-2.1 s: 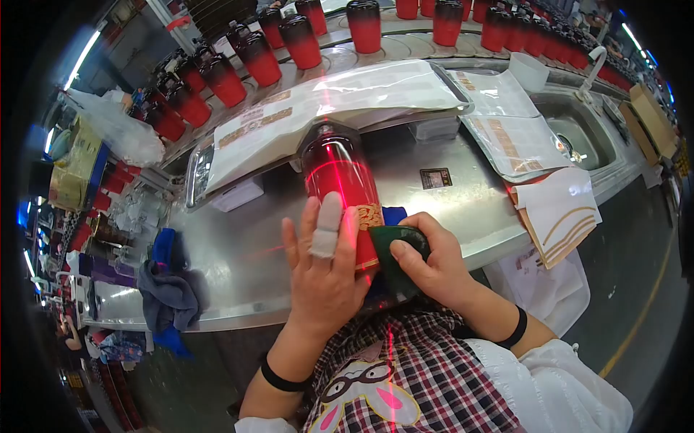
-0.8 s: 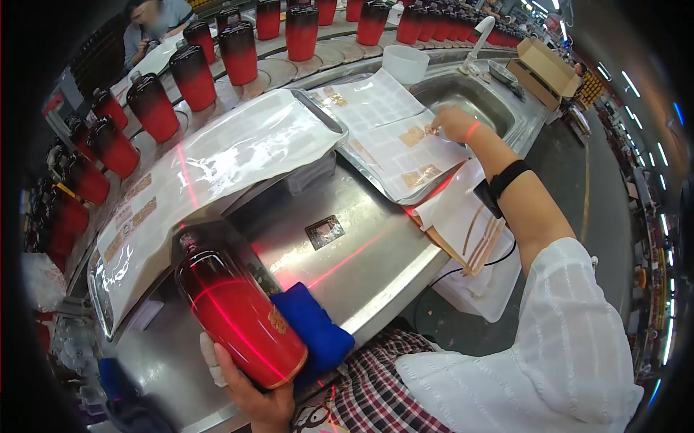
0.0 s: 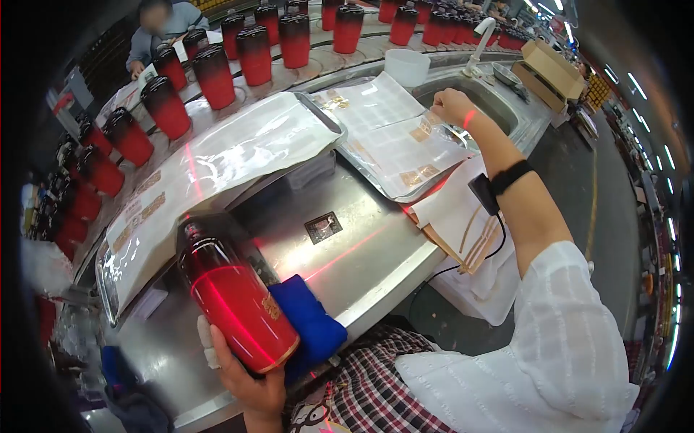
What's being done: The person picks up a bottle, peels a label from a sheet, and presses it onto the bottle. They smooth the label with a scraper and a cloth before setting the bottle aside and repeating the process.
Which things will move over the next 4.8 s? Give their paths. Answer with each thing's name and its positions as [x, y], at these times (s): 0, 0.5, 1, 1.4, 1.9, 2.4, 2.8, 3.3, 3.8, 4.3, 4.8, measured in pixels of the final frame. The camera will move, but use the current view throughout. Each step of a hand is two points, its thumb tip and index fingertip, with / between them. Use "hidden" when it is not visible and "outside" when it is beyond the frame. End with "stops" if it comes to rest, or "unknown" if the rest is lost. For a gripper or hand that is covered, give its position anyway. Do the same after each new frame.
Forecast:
square gold label: [421, 130] [383, 167] [220, 347] [222, 342] [221, 347] [222, 353] [217, 356] [222, 358] [233, 347] [234, 324] [263, 228]
square gold label: hidden hidden hidden hidden hidden [270, 336] [270, 335] [285, 277] [395, 156] [387, 160] [387, 160]
left hand: [283, 358]/[211, 326] [261, 347]/[193, 287] [221, 328]/[229, 326] [218, 326]/[218, 318] [233, 325]/[227, 325] [219, 328]/[221, 329] [213, 335]/[220, 337] [220, 337]/[222, 327] [220, 335]/[222, 321] [243, 320]/[242, 313] [257, 349]/[202, 309]
right hand: [430, 110]/[435, 107] [315, 217]/[319, 205] [264, 352]/[254, 321] [271, 329]/[265, 322] [277, 335]/[272, 329] [277, 343]/[283, 330] [280, 344]/[284, 333] [288, 272]/[295, 266] [400, 145]/[399, 138] [264, 311]/[251, 289] [357, 130]/[364, 123]

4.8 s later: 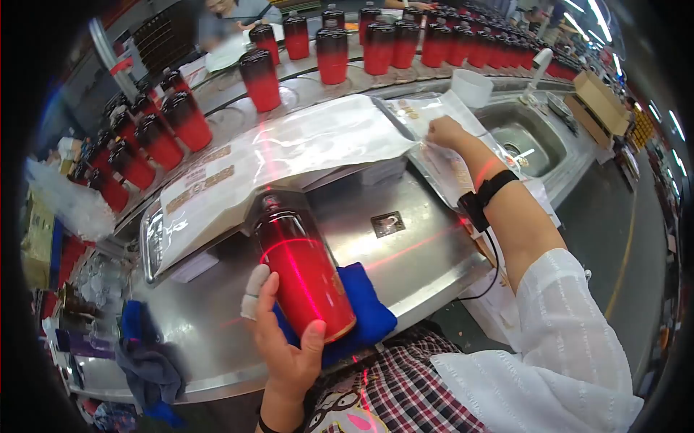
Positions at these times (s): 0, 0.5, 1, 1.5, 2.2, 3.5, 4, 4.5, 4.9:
green scraper: hidden hidden hidden hidden hidden [285, 240] [327, 246] [317, 242] [248, 209]
square gold label: [359, 211] [385, 157] [293, 263] [289, 264] [288, 256] [287, 261] [282, 258] [283, 255] [289, 254]
left hand: [324, 322]/[273, 276] [337, 334]/[263, 284] [271, 286]/[244, 249] [283, 261]/[250, 229] [278, 255]/[252, 226] [259, 276]/[251, 244] [269, 283]/[229, 237] [300, 323]/[285, 274] [232, 250]/[246, 233]
right hand: [424, 140]/[431, 134] [393, 156]/[398, 154] [302, 258]/[310, 244] [317, 290]/[295, 255] [313, 283]/[293, 245] [279, 249]/[278, 234] [316, 241]/[318, 227] [308, 260]/[309, 237] [267, 206]/[271, 191]

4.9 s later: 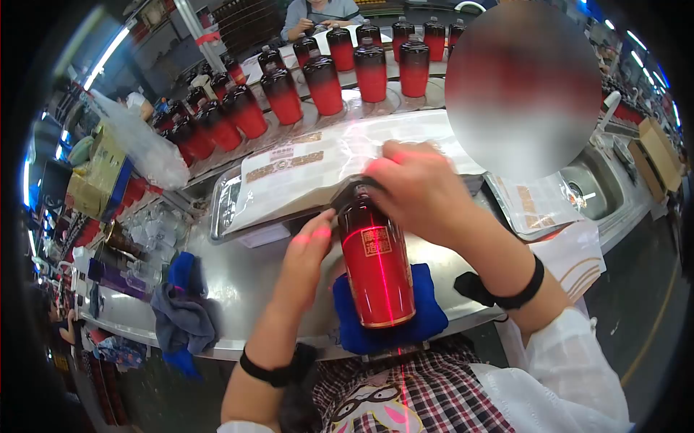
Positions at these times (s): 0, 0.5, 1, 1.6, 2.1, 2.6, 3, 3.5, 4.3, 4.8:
red and black bottle: [375, 258] [365, 291] [233, 414] hidden hidden hidden hidden hidden hidden hidden
red and black bottle: hidden hidden hidden hidden hidden hidden [386, 102] [372, 213] [381, 208] [383, 206]
green scraper: [356, 191] [441, 283] [332, 327] [319, 240] hidden hidden hidden hidden hidden hidden
square gold label: [376, 240] [373, 280] [244, 418] hidden hidden hidden hidden hidden hidden hidden
left hand: [326, 224]/[337, 213] [338, 215]/[352, 213] [209, 421]/[202, 416] [281, 432]/outside unknown
right hand: [374, 192]/[381, 179] [436, 289]/[436, 263] [332, 336]/[325, 306] [302, 226]/[304, 206] unknown

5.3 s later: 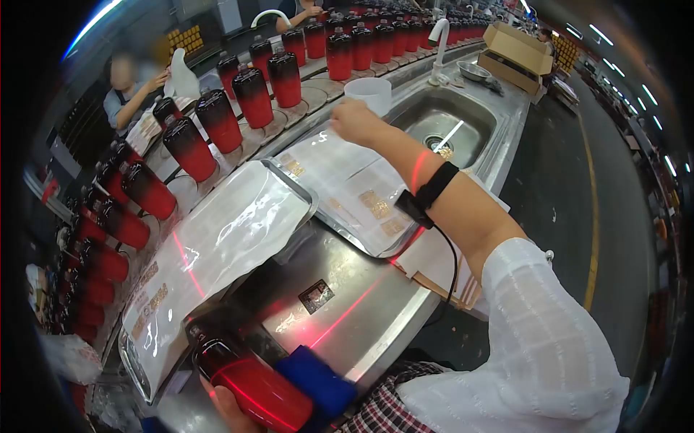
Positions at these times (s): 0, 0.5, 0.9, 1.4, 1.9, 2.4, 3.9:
red and black bottle: [252, 384] [247, 381] [243, 388] [238, 393] [231, 399] [226, 400] [194, 407]
gold label with emblem and two characters: [341, 167] [299, 203] [241, 257] [209, 390] [208, 416] [189, 410] [181, 394]
left hand: [216, 388]/[214, 352] [216, 387]/[220, 355] [236, 408]/[198, 374] [291, 423]/[221, 408] [287, 421]/[206, 409] [277, 428]/[202, 402] [187, 409]/[164, 381]
right hand: [338, 123]/[335, 120] [327, 150]/[327, 145] [242, 233]/[245, 226] [210, 377]/[202, 369] [212, 409]/[207, 403] [194, 407]/[189, 399] [165, 380]/[163, 372]

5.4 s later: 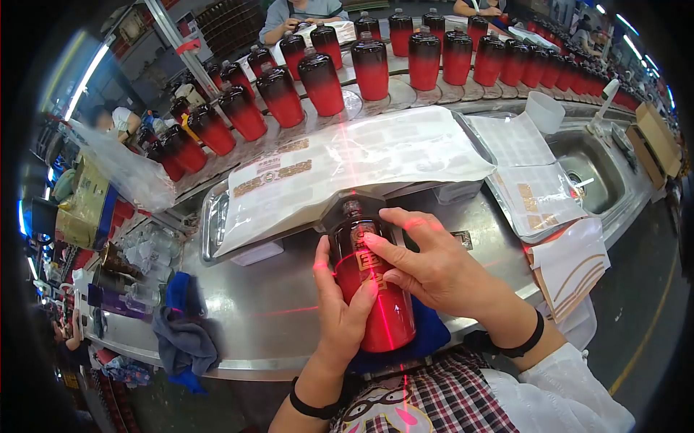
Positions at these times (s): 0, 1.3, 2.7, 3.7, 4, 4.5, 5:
red and black bottle: [371, 281] [376, 280] [385, 285] [381, 283] stops
green scraper: hidden [415, 246] [432, 225] [431, 265] [437, 255] [424, 322] [431, 281]
gold label with emblem and two characters: [368, 258] [375, 262] [384, 261] [378, 256] stops
left hand: [371, 280]/[329, 238] [394, 295]/[374, 231] [390, 267]/[367, 212] [408, 299]/[395, 241] [375, 307]/[351, 256] [398, 338]/[367, 277] [412, 333]/[402, 278]
right hand: [387, 276]/[372, 238] [410, 228]/[412, 218] [428, 226]/[425, 203] [425, 247]/[424, 244] [423, 247]/[425, 238] [420, 315]/[420, 295] [428, 261]/[426, 262]

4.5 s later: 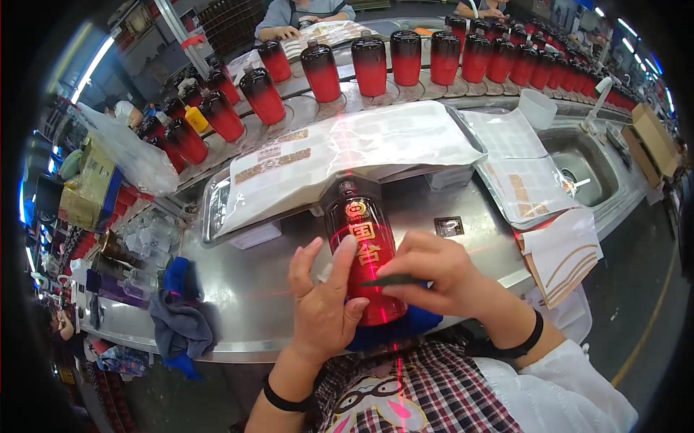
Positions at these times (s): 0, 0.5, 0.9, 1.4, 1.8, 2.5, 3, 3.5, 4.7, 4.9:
red and black bottle: [363, 258] [365, 257] [365, 254] [361, 259] [297, 267] stops
green scraper: [395, 281] [407, 253] [395, 260] hidden hidden hidden hidden hidden hidden hidden
gold label with emblem and two characters: [362, 232] [360, 231] [362, 232] [358, 235] [284, 250] stops
large white label sheet: [347, 146] [347, 146] [347, 146] [347, 146] [327, 161] [315, 179] [313, 184] [287, 196] stops
long gold strip label: [272, 165] [272, 165] [272, 165] [272, 165] [272, 165] [253, 166] [229, 175] [230, 187] [248, 185] [248, 185]
left hand: [372, 297]/[347, 242] [385, 293]/[377, 244] [374, 305]/[352, 255] [349, 309]/[328, 267] [250, 258]/[230, 231] [238, 262]/[239, 238] [213, 265]/[213, 242] [206, 293]/[197, 269] [210, 302]/[207, 288] [210, 304]/[207, 291]
right hand: [391, 276]/[391, 258] [403, 235]/[403, 236] [401, 266]/[402, 251] [507, 202]/[485, 186] [431, 145]/[415, 141] [368, 173]/[341, 168] [331, 202]/[311, 190] [259, 166]/[246, 176] [239, 179]/[229, 190] [234, 176]/[227, 188]

